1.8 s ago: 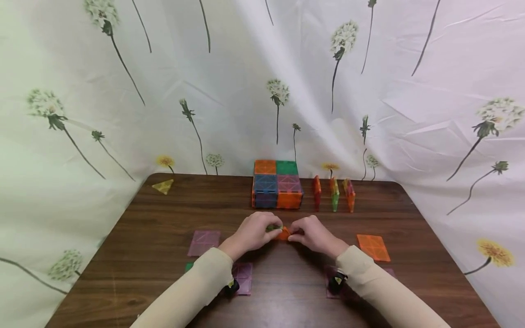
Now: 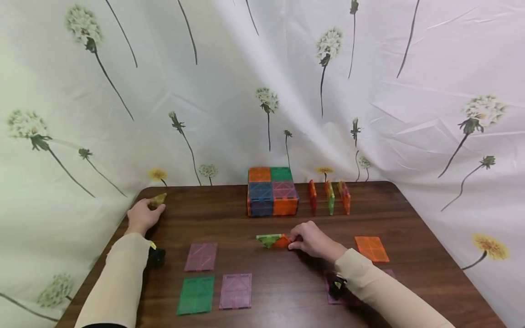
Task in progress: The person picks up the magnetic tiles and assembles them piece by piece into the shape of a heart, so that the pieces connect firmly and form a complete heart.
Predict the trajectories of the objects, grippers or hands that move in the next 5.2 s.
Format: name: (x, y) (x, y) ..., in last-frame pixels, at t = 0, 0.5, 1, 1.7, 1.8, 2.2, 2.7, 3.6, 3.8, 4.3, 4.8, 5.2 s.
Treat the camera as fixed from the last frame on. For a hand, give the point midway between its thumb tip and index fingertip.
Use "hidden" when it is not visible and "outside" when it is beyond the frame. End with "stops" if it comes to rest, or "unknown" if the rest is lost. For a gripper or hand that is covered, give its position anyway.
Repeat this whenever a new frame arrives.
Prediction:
yellow triangle tile: (158, 200) (160, 205) (162, 213) (214, 213) (224, 217) (246, 234) (259, 242) (257, 243) (257, 243) (259, 244) (261, 239) (262, 239)
purple square tile: (201, 257) (201, 257) (201, 257) (201, 257) (201, 257) (201, 257) (201, 257) (201, 257) (203, 259) (204, 257) (227, 243) (247, 242)
left hand: (148, 203) (150, 207) (155, 211) (202, 211) (212, 216) (234, 233) (245, 241) (221, 240) (204, 257) (200, 257) (223, 240) (241, 242)

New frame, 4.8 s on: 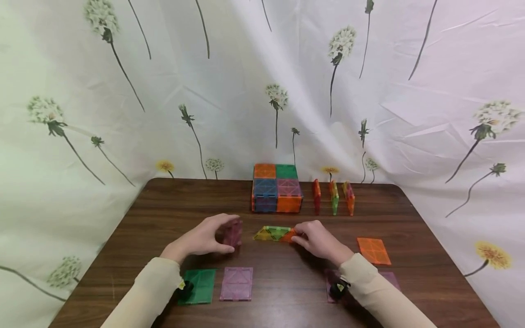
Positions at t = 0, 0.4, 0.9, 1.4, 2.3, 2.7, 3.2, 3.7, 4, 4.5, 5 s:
purple square tile: (231, 234) (251, 234) (258, 236) stops
red and orange trapezoid of triangle tiles: (317, 196) (317, 196) (317, 196) (317, 196) (317, 196) (317, 196) (317, 196) (316, 194) (317, 197) (326, 192) (316, 218)
left hand: (227, 232) (244, 236) (250, 234) (248, 235) (254, 236) stops
right hand: (283, 239) (283, 238) (284, 238) (284, 237) (284, 234) (289, 225) (308, 202) (310, 199) (315, 200) (327, 196) (322, 220)

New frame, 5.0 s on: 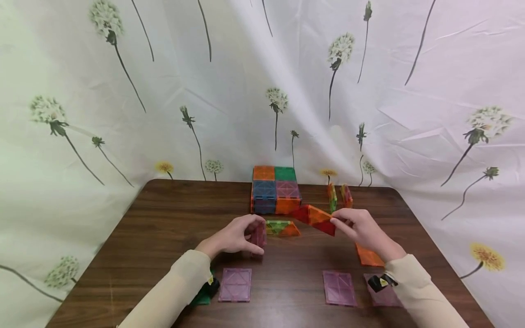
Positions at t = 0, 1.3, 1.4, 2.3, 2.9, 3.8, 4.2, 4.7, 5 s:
red and orange trapezoid of triangle tiles: (315, 219) (284, 246) (284, 246) (285, 246) (283, 250) stops
orange square tile: (369, 256) (369, 256) (369, 256) (369, 256) (369, 256) (366, 250) (370, 252) (343, 237) (325, 236)
right hand: (320, 222) (284, 245) (284, 244) (287, 243) (284, 248) (344, 251) (352, 253) (326, 236) (308, 234)

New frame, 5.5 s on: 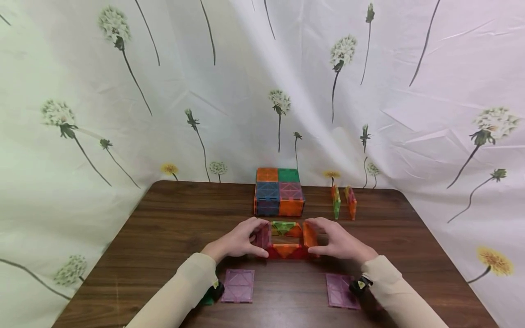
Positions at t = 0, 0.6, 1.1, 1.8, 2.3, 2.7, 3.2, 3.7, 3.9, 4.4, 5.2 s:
green square tile: (208, 300) (208, 300) (208, 300) (208, 300) (201, 287) (204, 279) (211, 261) (247, 232) (261, 228) (284, 232) (284, 232)
left hand: (259, 238) (259, 238) (257, 236) (216, 260) (199, 281) (200, 279) (209, 260) (241, 233) (256, 230) (276, 231) (265, 230)

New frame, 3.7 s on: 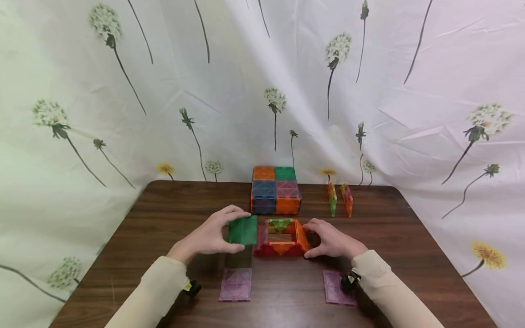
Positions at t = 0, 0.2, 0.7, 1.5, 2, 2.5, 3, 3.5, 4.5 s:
yellow triangle tile: (272, 228) (272, 228) hidden hidden hidden hidden hidden hidden (268, 214)
joined green and orange triangle tiles: (285, 225) (285, 225) hidden hidden hidden hidden hidden hidden (284, 214)
purple square tile: (262, 237) (262, 237) (262, 237) (262, 237) (260, 235) (260, 234) (257, 235) (256, 234) (254, 224)
orange square tile: (301, 236) (301, 236) (301, 236) (301, 237) (300, 236) (300, 236) (301, 236) (301, 235) (297, 224)
green square tile: (243, 231) (257, 227) (281, 230) stops
left hand: (238, 232) (252, 228) (273, 229) (262, 228) (255, 234) (255, 235) (254, 236) (255, 233) (255, 224)
right hand: (291, 241) (291, 240) (291, 240) (292, 237) (288, 235) (287, 234) (289, 237) (287, 236) (282, 221)

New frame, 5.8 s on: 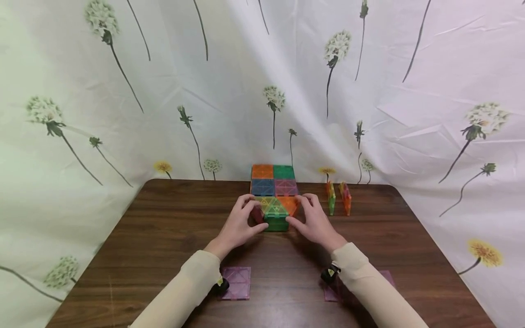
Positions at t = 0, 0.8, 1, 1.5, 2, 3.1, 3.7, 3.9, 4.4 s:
yellow triangle tile: (264, 201) (262, 201) (258, 199) (250, 196) (250, 191) (250, 183) stops
joined green and orange triangle tiles: (281, 205) (277, 206) (273, 208) (262, 207) (252, 204) (247, 196) stops
orange square tile: (294, 214) (288, 220) (281, 223) (271, 224) (256, 224) (246, 216) stops
green square tile: (276, 223) (271, 223) (262, 223) (253, 223) (240, 213) hidden hidden hidden hidden
multicolored box of square tiles: (275, 185) (275, 184) (276, 185) (280, 187) (280, 196) stops
left hand: (254, 216) (251, 211) (244, 211) (239, 210) (238, 204) (231, 194) (231, 195) (231, 195) (225, 218)
right hand: (281, 206) (277, 201) (274, 207) (271, 208) (278, 204) (289, 207) (289, 207) (289, 206) (311, 198)

